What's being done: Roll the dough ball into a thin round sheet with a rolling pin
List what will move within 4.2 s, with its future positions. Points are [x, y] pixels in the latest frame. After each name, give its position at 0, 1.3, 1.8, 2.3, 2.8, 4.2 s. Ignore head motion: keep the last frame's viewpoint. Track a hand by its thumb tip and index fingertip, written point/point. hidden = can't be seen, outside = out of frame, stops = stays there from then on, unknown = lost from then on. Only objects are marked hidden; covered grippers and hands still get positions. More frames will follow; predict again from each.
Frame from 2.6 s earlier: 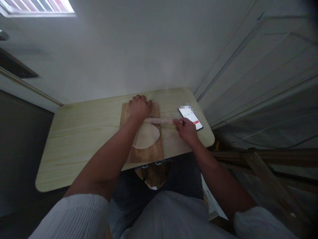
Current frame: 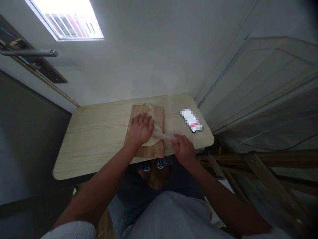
wooden rolling pin: [161, 136] [163, 130] [160, 137] [160, 128] [161, 125] [157, 140]
left hand: [152, 124]/[151, 118] [157, 115]/[155, 110] [151, 131]/[147, 121] [153, 119]/[150, 113] [153, 112]/[151, 107] [149, 138]/[145, 126]
right hand: [173, 140]/[173, 136] [176, 130]/[175, 134] [170, 141]/[175, 135] [172, 127]/[175, 125] [173, 118]/[174, 120] [170, 148]/[172, 142]

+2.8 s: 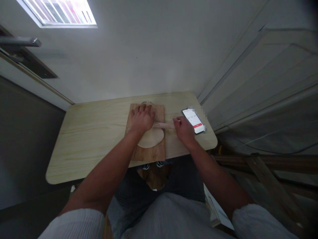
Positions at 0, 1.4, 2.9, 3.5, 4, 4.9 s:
wooden rolling pin: [161, 125] [158, 143] [167, 147] [165, 151] [153, 156] [160, 154]
left hand: [154, 112]/[152, 106] [149, 141]/[145, 128] [172, 126]/[170, 120] [166, 131]/[165, 123] [148, 144]/[147, 130] [175, 124]/[172, 119]
right hand: [174, 119]/[175, 121] [172, 151]/[173, 145] [174, 158]/[176, 164] [167, 163]/[171, 164] [155, 172]/[159, 176] [158, 175]/[158, 175]

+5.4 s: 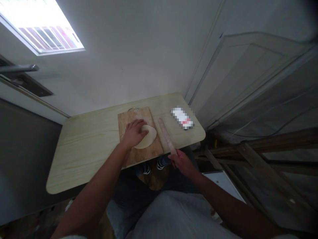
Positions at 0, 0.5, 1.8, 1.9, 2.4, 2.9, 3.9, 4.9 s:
wooden rolling pin: [166, 136] [163, 125] [158, 120] [157, 120] [156, 121] [157, 120] [156, 121] [153, 124]
flattened dough sheet: [146, 137] [143, 141] [142, 133] [142, 133] [143, 133] [141, 129] [138, 125] [142, 140]
left hand: [146, 130]/[146, 124] [149, 132]/[148, 129] [120, 142]/[118, 136] [124, 143]/[121, 137] [145, 142]/[135, 131] [142, 140]/[141, 132] [144, 134]/[145, 130] [138, 150]/[135, 138]
right hand: [169, 156]/[171, 158] [164, 142]/[167, 144] [158, 135]/[161, 137] [158, 135]/[161, 137] [158, 136]/[161, 138] [158, 135]/[162, 137] [158, 136]/[162, 137] [157, 139]/[162, 140]

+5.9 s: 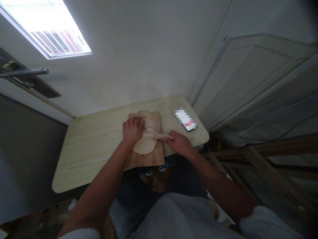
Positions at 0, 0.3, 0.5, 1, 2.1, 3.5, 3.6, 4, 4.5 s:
wooden rolling pin: [153, 134] [153, 133] [153, 132] [152, 142] [157, 132] [158, 130] [159, 130] [159, 129] [157, 136]
flattened dough sheet: [145, 142] [145, 142] [145, 142] [145, 142] [145, 142] [138, 139] [138, 139] [141, 135] [148, 141]
left hand: [143, 122]/[142, 119] [143, 119]/[143, 117] [144, 117]/[143, 115] [142, 127]/[142, 124] [149, 118]/[149, 115] [137, 152]/[141, 147] [139, 151]/[142, 144] [147, 146]/[149, 141] [147, 155]/[152, 151]
right hand: [163, 139]/[169, 140] [164, 136]/[170, 138] [163, 133]/[169, 135] [161, 152]/[167, 153] [169, 135]/[173, 138] [169, 140]/[173, 142] [169, 140]/[173, 142] [169, 140]/[173, 142] [170, 144]/[174, 146]

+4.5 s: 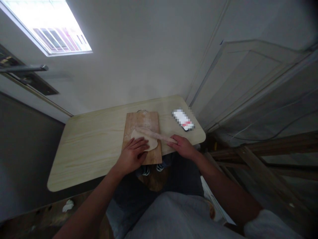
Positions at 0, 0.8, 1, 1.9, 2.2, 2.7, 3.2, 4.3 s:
wooden rolling pin: [155, 135] [155, 136] [155, 135] [152, 143] [151, 144] [152, 134] [151, 127] [152, 125]
left hand: [145, 154]/[150, 150] [147, 117]/[147, 113] [148, 115]/[148, 113] [142, 129]/[142, 123] [137, 137]/[136, 129] [139, 126]/[138, 119] [140, 118]/[139, 111] [140, 114]/[140, 110]
right hand: [168, 143]/[171, 145] [166, 143]/[171, 143] [166, 141]/[171, 142] [164, 151]/[168, 150] [164, 149]/[168, 146] [165, 129]/[171, 129] [165, 116]/[168, 120] [167, 114]/[167, 117]

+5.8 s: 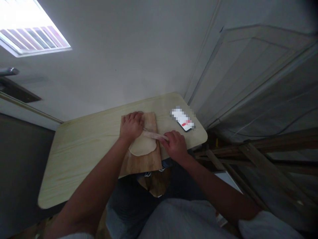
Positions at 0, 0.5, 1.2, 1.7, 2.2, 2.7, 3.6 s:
wooden rolling pin: [150, 135] [152, 131] [150, 135] [154, 128] [151, 134] [149, 143] [151, 132]
left hand: [143, 120]/[143, 115] [145, 112]/[145, 108] [141, 120]/[141, 115] [146, 110]/[145, 106] [142, 117]/[142, 114] [134, 137]/[132, 127] [141, 119]/[141, 114]
right hand: [160, 139]/[165, 137] [162, 130]/[166, 132] [160, 140]/[166, 139] [165, 125]/[168, 130] [162, 137]/[167, 139] [161, 146]/[168, 147] [165, 126]/[168, 132]

